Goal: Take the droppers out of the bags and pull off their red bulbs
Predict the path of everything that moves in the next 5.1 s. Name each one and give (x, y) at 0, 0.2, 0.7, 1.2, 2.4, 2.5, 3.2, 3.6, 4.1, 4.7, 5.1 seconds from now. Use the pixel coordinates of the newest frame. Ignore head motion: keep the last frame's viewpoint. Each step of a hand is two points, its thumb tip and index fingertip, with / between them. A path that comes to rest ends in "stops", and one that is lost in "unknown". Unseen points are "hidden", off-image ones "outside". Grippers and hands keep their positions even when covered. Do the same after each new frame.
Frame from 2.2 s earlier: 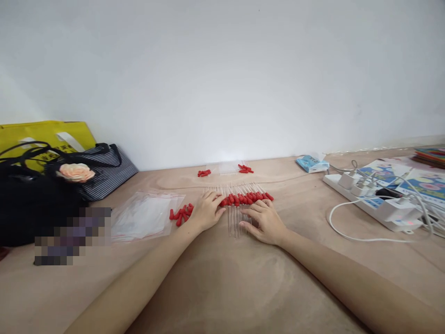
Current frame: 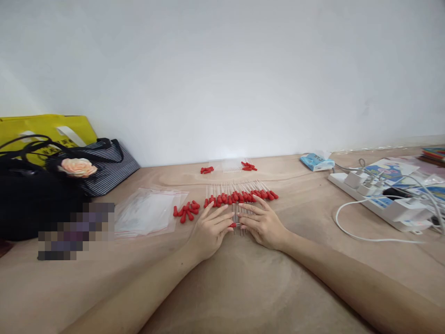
red rubber bulb: (233, 225) (233, 227) (231, 228) (176, 197) hidden hidden hidden hidden hidden hidden hidden
clear glass dropper tube: (241, 225) (242, 226) (239, 227) (259, 204) (255, 214) (254, 214) hidden hidden hidden hidden hidden
red rubber bulb: hidden hidden hidden (207, 204) (207, 204) (207, 204) (208, 204) (209, 204) (226, 222) (229, 227) (231, 225)
clear glass dropper tube: hidden hidden hidden (208, 192) (208, 192) (208, 192) (213, 191) (216, 191) (239, 218) (240, 226) (239, 224)
left hand: (230, 227)/(235, 225) (229, 228)/(234, 229) (224, 228)/(232, 228) (178, 199)/(181, 192) (245, 233)/(242, 230) (244, 232)/(243, 228) (221, 203)/(220, 199) (212, 202)/(214, 201) (218, 227)/(224, 229) (230, 230)/(235, 220) (229, 225)/(236, 221)
right hand: (242, 226)/(238, 225) (243, 226)/(240, 228) (245, 226)/(242, 227) (262, 208)/(254, 202) (261, 212)/(252, 211) (260, 213)/(251, 212) (264, 208)/(256, 207) (262, 207)/(257, 207) (243, 229)/(238, 214) (242, 226)/(235, 223) (243, 225)/(235, 224)

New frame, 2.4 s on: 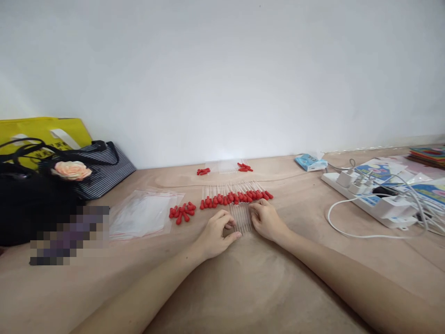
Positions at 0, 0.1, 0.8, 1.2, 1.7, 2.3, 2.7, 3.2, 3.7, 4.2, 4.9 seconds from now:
red rubber bulb: (202, 206) (202, 206) (204, 205) (204, 205) (221, 223) (224, 228) (227, 226) (226, 229) (175, 200) (174, 210) hidden
clear glass dropper tube: (203, 194) (203, 194) (208, 193) (211, 192) (234, 218) (235, 226) (234, 225) (233, 227) (246, 201) (250, 211) hidden
left hand: (240, 233)/(237, 230) (239, 232)/(238, 228) (216, 204)/(216, 200) (207, 204)/(210, 203) (214, 228)/(219, 229) (225, 231)/(230, 220) (224, 226)/(231, 221) (214, 227)/(223, 228) (175, 204)/(179, 195) (181, 209)/(176, 206) (236, 233)/(237, 216)
right hand: (256, 212)/(248, 211) (255, 213)/(247, 213) (259, 208)/(251, 208) (257, 207)/(252, 207) (238, 229)/(233, 215) (237, 227)/(230, 224) (238, 225)/(230, 225) (243, 226)/(235, 228) (254, 209)/(244, 200) (250, 213)/(246, 213) (235, 228)/(235, 216)

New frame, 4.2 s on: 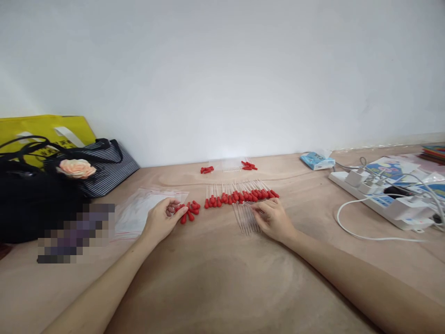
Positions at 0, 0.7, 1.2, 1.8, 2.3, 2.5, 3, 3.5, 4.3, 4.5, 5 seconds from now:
red rubber bulb: (207, 205) (207, 205) hidden hidden (213, 199) (219, 218) (228, 226) (231, 229) (216, 220) (197, 203) (180, 209)
clear glass dropper tube: (207, 193) (207, 193) hidden hidden (224, 184) (237, 211) (241, 225) (240, 228) (240, 220) (244, 209) (232, 211)
left hand: (186, 207)/(180, 204) (242, 232)/(243, 215) (232, 215)/(230, 210) (228, 197)/(220, 202) (211, 202)/(209, 205) (212, 221)/(211, 220) (223, 227)/(223, 228) (231, 230)/(236, 227) (214, 222)/(219, 219) (195, 207)/(199, 197) (191, 205)/(187, 206)
right hand: (256, 212)/(251, 212) (241, 227)/(240, 215) (239, 239)/(239, 215) (247, 219)/(242, 213) (251, 214)/(246, 204) (250, 217)/(251, 192) (241, 227)/(236, 222) (242, 228)/(235, 226) (248, 221)/(242, 215) (252, 215)/(243, 205) (236, 215)/(229, 216)

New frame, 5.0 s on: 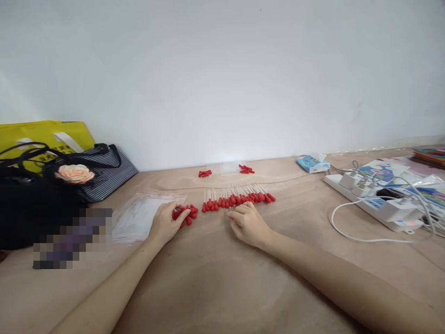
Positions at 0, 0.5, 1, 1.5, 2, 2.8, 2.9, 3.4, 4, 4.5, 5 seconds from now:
red rubber bulb: (204, 209) (204, 209) (210, 215) (216, 222) (224, 231) (226, 237) (226, 236) (203, 223) (218, 216) (217, 221) (219, 220)
clear glass dropper tube: (204, 196) (204, 196) (213, 205) (223, 216) (236, 229) (235, 235) (235, 233) (239, 222) (246, 214) (227, 218) hidden
left hand: (189, 210)/(184, 210) (191, 211)/(187, 208) (214, 200)/(205, 206) (211, 212)/(208, 215) (221, 235)/(220, 239) (226, 239)/(229, 239) (220, 237)/(226, 237) (211, 229)/(206, 231) (226, 221)/(219, 224) (222, 229)/(220, 230) (230, 225)/(222, 227)
right hand: (233, 219)/(227, 219) (216, 244)/(224, 228) (246, 216)/(246, 213) (250, 217)/(247, 200) (239, 233)/(232, 224) (238, 235)/(233, 237) (243, 233)/(237, 236) (243, 225)/(238, 220) (246, 216)/(240, 214) (229, 226)/(226, 223) (250, 221)/(240, 220)

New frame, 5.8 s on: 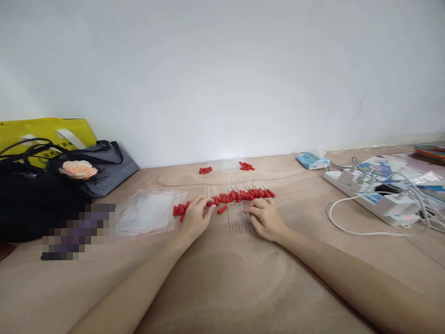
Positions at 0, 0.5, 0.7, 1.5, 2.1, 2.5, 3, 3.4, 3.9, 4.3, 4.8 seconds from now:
red rubber bulb: hidden hidden hidden (222, 222) (226, 224) (225, 227) (205, 207) (197, 208) (187, 201) hidden hidden
clear glass dropper tube: hidden hidden (203, 183) (232, 223) (234, 225) (233, 226) (241, 206) (247, 211) (230, 213) hidden hidden
left hand: (213, 205)/(214, 204) (207, 197)/(202, 199) (207, 190)/(204, 193) (224, 225)/(225, 222) (224, 226)/(227, 225) (222, 227)/(225, 230) (204, 212)/(209, 204) (200, 208)/(200, 203) (191, 202)/(190, 201) (184, 195)/(180, 202) (208, 200)/(203, 202)
right hand: (253, 215)/(243, 215) (250, 215)/(244, 215) (250, 215)/(243, 213) (234, 224)/(230, 221) (235, 224)/(231, 224) (235, 226)/(233, 226) (246, 210)/(238, 203) (244, 209)/(238, 209) (228, 225)/(228, 214) (226, 230)/(228, 215) (252, 210)/(250, 212)

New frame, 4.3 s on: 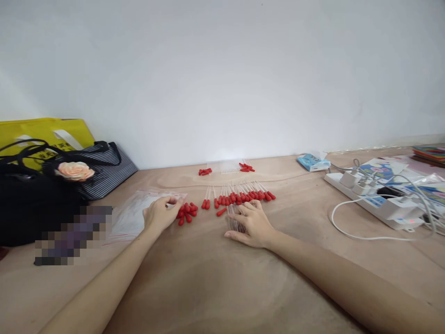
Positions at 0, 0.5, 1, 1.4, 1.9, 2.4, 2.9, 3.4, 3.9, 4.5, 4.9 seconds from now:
red rubber bulb: (204, 205) (204, 205) (211, 211) (217, 217) (227, 226) (229, 230) (213, 222) (211, 215) stops
clear glass dropper tube: (207, 193) (207, 193) (221, 203) (234, 212) (238, 226) (237, 230) (254, 214) (259, 207) (256, 220) hidden hidden
glass dropper with red bulb: (209, 199) (209, 199) (209, 199) (209, 199) (209, 199) (209, 199) (209, 199) (209, 199) (209, 199) (210, 192) (218, 204)
left hand: (183, 197)/(179, 205) (208, 203)/(202, 205) (206, 196)/(200, 201) (215, 219)/(215, 220) (227, 228)/(230, 222) (228, 230)/(231, 229) (210, 223)/(215, 221) (211, 218)/(211, 218) (210, 211)/(208, 212) (210, 195)/(206, 202) (210, 210)/(208, 212)
right hand: (226, 234)/(228, 218) (253, 213)/(250, 215) (253, 213)/(251, 215) (247, 223)/(245, 205) (239, 228)/(236, 225) (239, 230)/(237, 228) (254, 212)/(250, 210) (266, 212)/(259, 210) (261, 217)/(255, 212) (258, 215)/(250, 211) (257, 214)/(249, 210)

